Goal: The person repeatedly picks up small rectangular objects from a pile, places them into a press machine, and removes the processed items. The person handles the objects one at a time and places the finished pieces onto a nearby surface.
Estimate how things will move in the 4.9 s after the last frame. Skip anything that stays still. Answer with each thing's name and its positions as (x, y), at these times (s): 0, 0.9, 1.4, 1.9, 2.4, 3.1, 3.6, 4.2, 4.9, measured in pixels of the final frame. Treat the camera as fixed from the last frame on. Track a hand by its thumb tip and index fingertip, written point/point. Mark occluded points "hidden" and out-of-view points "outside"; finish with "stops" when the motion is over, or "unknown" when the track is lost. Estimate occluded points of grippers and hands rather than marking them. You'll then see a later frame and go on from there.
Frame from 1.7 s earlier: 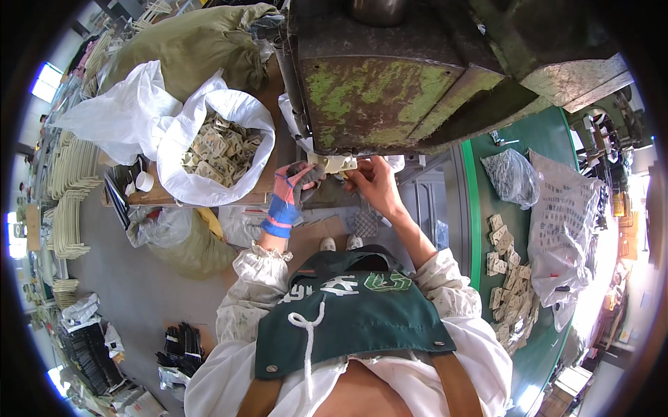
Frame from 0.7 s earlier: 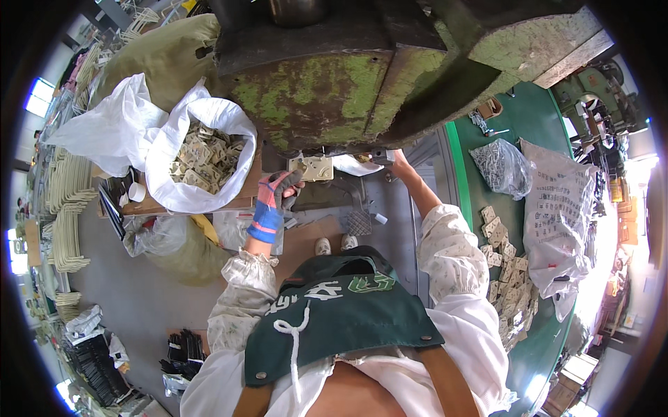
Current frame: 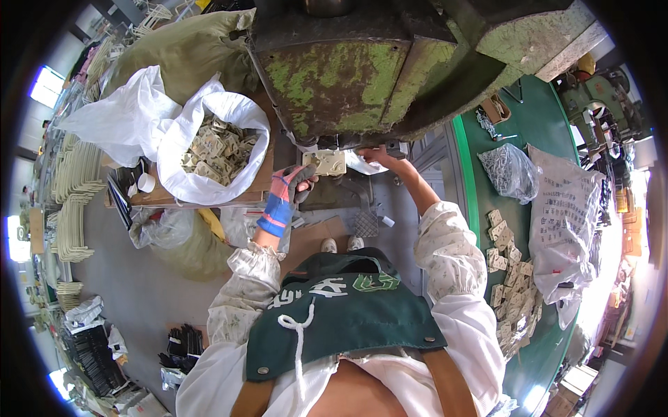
brass-colored perforated metal plate: (329, 163) (325, 162) (332, 160) (334, 161) (339, 160) (337, 160) (350, 158) (350, 154) (348, 159)
left hand: (309, 165)/(312, 177) (311, 167)/(316, 174) (309, 161)/(311, 167) (311, 163)/(312, 170) (310, 160)/(310, 167) (314, 163)/(317, 168) (318, 161)/(317, 164) (324, 163)/(328, 163) (327, 164)/(323, 169)
right hand: (360, 151)/(360, 145) (343, 176)/(340, 161) (342, 161)/(349, 159) (336, 169)/(346, 167) (340, 168)/(356, 168) (352, 161)/(354, 161) (357, 161)/(357, 165) (364, 153)/(364, 151) (363, 158)/(367, 161)

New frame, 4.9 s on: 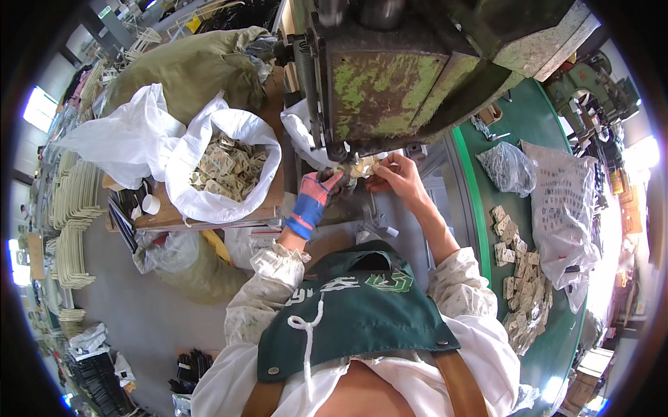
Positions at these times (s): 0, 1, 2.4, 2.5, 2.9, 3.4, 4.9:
brass-colored perforated metal plate: (361, 168) (499, 213) hidden hidden hidden hidden hidden
brass-colored perforated metal plate: hidden hidden (337, 201) (335, 200) (334, 200) (316, 186) (355, 167)
left hand: (341, 173)/(337, 179) (302, 198)/(312, 196) (327, 209)/(333, 214) (325, 208)/(331, 213) (324, 210)/(330, 214) (303, 195)/(314, 201) (344, 191)/(347, 166)
right hand: (376, 165)/(380, 168) (500, 215)/(503, 206) (386, 157)/(383, 152) (389, 158)/(386, 154) (376, 164)/(374, 161) (368, 172)/(363, 165) (377, 160)/(375, 162)

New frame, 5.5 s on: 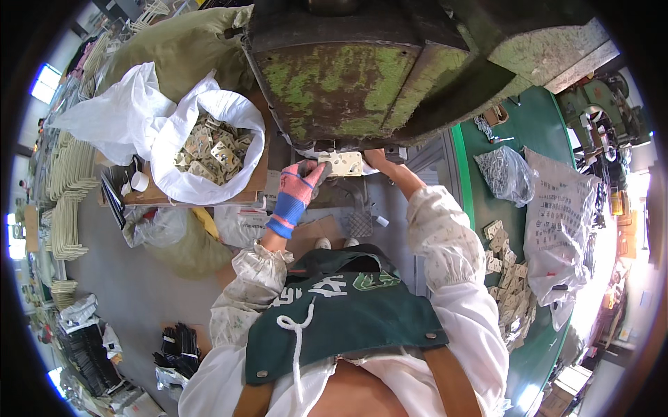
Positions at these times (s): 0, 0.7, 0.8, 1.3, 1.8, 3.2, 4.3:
left hand: (321, 163)/(319, 177) (320, 165)/(320, 176) (320, 166)/(321, 176) (329, 191)/(332, 199) (317, 161)/(321, 174) (329, 164)/(324, 171) (284, 188)/(286, 194)
right hand: (366, 146)/(368, 143) (383, 152)/(382, 149) (381, 158)/(378, 155) (352, 185)/(349, 181) (333, 158)/(336, 144) (366, 157)/(363, 160) (370, 149)/(366, 147)

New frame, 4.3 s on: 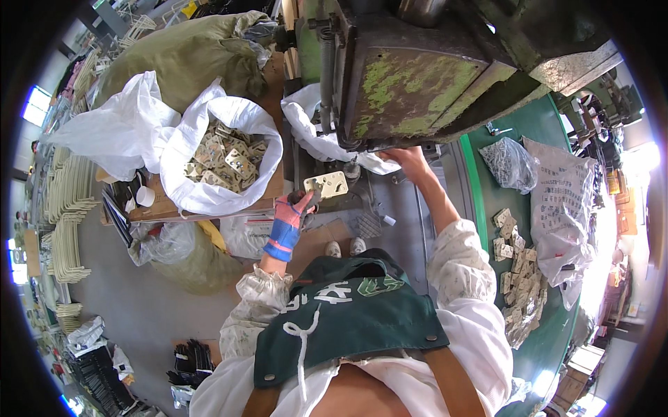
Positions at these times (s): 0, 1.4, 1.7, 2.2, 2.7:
brass-colored perforated metal plate: (326, 186) (343, 166) stops
left hand: (307, 192)/(308, 197) (325, 173)/(331, 174) (331, 173)/(332, 180) stops
right hand: (387, 149)/(382, 147) (373, 152)/(369, 142) (383, 153)/(381, 144) (386, 155)/(384, 150) (367, 160)/(367, 158)

